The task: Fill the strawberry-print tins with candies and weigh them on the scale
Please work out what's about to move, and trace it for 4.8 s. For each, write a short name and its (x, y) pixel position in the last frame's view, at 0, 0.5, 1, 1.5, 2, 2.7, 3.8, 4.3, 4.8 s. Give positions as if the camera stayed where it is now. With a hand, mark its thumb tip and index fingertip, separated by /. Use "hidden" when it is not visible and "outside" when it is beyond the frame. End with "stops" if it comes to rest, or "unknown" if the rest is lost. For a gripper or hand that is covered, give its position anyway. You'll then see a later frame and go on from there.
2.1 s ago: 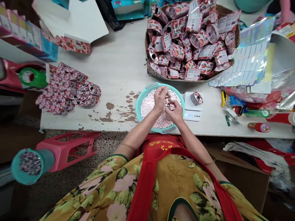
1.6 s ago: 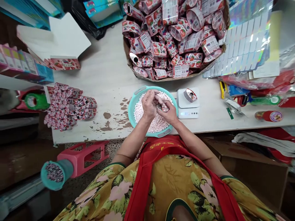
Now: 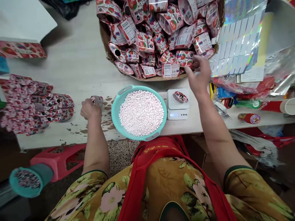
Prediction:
strawberry-print tin: hidden (177, 64) (158, 111) (139, 114) (141, 111) (144, 110) (156, 116) (158, 114) (196, 102)
left hand: (99, 100)/(96, 104) (154, 103)/(151, 101) (135, 102)/(135, 109) (117, 101)/(123, 107) (124, 96)/(126, 102) (129, 95)/(136, 99) (152, 119)/(157, 117) (149, 107)/(149, 106) (182, 99)/(183, 94)
right hand: (182, 70)/(189, 61) (174, 69)/(181, 62) (150, 116)/(153, 107) (134, 119)/(132, 112) (136, 117)/(137, 110) (136, 115)/(139, 108) (151, 120)/(151, 113) (155, 120)/(156, 112) (192, 103)/(197, 98)

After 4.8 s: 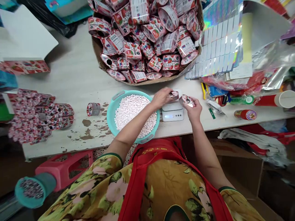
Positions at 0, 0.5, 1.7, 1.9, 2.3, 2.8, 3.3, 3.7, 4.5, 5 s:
strawberry-print tin: (173, 95) (151, 112) (101, 114) stops
strawberry-print tin: (188, 101) (174, 97) (174, 97) (174, 97) (178, 98) (110, 92) (78, 123) (84, 122) stops
strawberry-print tin: (186, 46) (186, 46) (186, 46) (186, 46) (186, 46) (184, 42) (172, 69) (146, 112) (138, 111) (130, 118)
left hand: (173, 100)/(174, 94) (140, 105)/(146, 106) (102, 108)/(102, 110) (149, 101)/(152, 102) (175, 97)/(179, 97) (105, 98)/(106, 99) (83, 117)/(84, 118) (137, 109)/(135, 106) (109, 104)/(117, 108) (106, 101)/(114, 106)
right hand: (184, 102)/(188, 97) (144, 116)/(150, 109) (150, 123)/(151, 120) (168, 117)/(170, 114) (191, 115)/(192, 114) (173, 45)/(190, 37) (159, 81)/(167, 70) (139, 115)/(145, 106) (133, 117)/(137, 107) (128, 122)/(125, 114)

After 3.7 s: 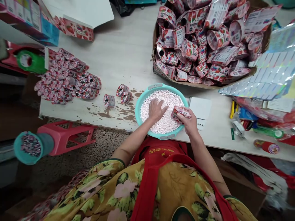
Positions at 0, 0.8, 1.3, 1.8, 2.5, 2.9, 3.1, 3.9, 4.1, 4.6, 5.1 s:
strawberry-print tin: (182, 114) (179, 110) (166, 113) (167, 111) (172, 111) (195, 110) (202, 107) stops
strawberry-print tin: (189, 50) (189, 50) (189, 50) (189, 50) (189, 50) (189, 50) (189, 50) (210, 58) (226, 89) (176, 110) (167, 110)
left hand: (168, 107)/(164, 103) (155, 95)/(159, 101) (159, 92)/(160, 98) (163, 91)/(162, 100) (171, 91)/(172, 101) (169, 97)/(167, 99) (175, 103)/(173, 100) (163, 99)/(164, 102) (160, 97)/(161, 102) (159, 93)/(160, 101) (159, 90)/(160, 100)
right hand: (177, 115)/(181, 108) (173, 115)/(179, 107) (163, 117)/(163, 109) (164, 115)/(165, 109) (168, 115)/(169, 108) (193, 113)/(199, 107) (201, 109)/(207, 106) (204, 67)/(215, 56) (220, 94)/(225, 88) (174, 112)/(180, 103) (162, 114)/(166, 103)

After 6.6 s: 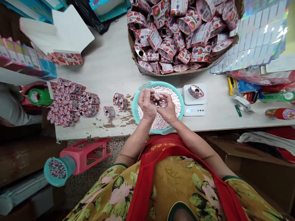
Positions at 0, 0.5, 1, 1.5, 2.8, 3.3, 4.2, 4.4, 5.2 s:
strawberry-print tin: (196, 91) (196, 91) (196, 91) (196, 91) (194, 92) (131, 80) (127, 89) stops
strawberry-print tin: (161, 103) (205, 105) (224, 111) (233, 113) (225, 110) (199, 92) stops
strawberry-print tin: hidden hidden hidden hidden hidden hidden (200, 66) (182, 91) (179, 96)
left hand: (145, 88)/(153, 93) (166, 108)/(164, 105) (160, 101)/(157, 103) (196, 91)/(199, 93) (196, 93)/(195, 94) (132, 82)/(129, 81) (166, 105)/(161, 102) (163, 103)/(161, 104) (148, 93)/(151, 97)
right hand: (153, 106)/(159, 94) (198, 105)/(213, 97) (220, 110)/(236, 107) (232, 112)/(248, 110) (226, 108)/(237, 107) (199, 89)/(209, 82) (199, 68)/(201, 59) (178, 95)/(183, 88) (173, 99)/(177, 91)

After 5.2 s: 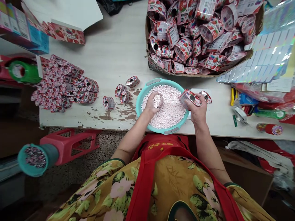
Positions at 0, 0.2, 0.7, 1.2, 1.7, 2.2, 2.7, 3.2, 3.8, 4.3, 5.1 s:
strawberry-print tin: (206, 97) (206, 97) (206, 97) (206, 97) (206, 97) (206, 97) (206, 97) (206, 97) (206, 97) (205, 99) (184, 112)
strawberry-print tin: (190, 99) (175, 103) (168, 107) (170, 105) (173, 106) (174, 108) (212, 123) (229, 126) (229, 127) (224, 123) (204, 98)
left hand: (158, 91)/(160, 95) (159, 86)/(162, 92) (163, 86)/(163, 94) (173, 86)/(168, 92) (177, 85)/(172, 91) (175, 80)/(172, 87) (190, 102)/(188, 101) (210, 102)/(208, 98) (209, 92)/(202, 95) (205, 101)/(205, 100) (177, 93)/(178, 103)
right hand: (184, 101)/(190, 94) (172, 108)/(172, 98) (162, 109)/(163, 103) (165, 108)/(168, 103) (168, 109)/(169, 103) (170, 110)/(172, 103) (207, 124)/(210, 118) (226, 124)/(229, 122) (225, 124)/(229, 122) (221, 122)/(225, 119) (183, 117)/(184, 111)

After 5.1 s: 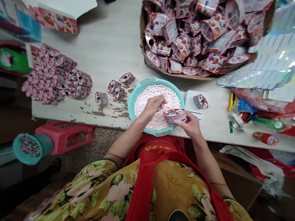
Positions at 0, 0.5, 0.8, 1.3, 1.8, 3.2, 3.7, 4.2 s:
strawberry-print tin: (175, 116) (168, 115) (135, 107) (118, 104) (121, 104) (121, 104) hidden hidden
strawberry-print tin: (181, 46) (181, 46) (181, 46) (181, 46) (181, 46) (181, 46) (182, 46) (184, 52)
left hand: (167, 95)/(168, 105) (158, 99)/(160, 105) (132, 113)/(132, 111) (117, 105)/(116, 109) (162, 107)/(161, 107) (163, 81)/(163, 86) (178, 50)/(180, 48) (180, 49)/(176, 47)
right hand: (172, 121)/(175, 114) (165, 119)/(170, 112) (142, 118)/(144, 106) (190, 114)/(200, 110) unknown

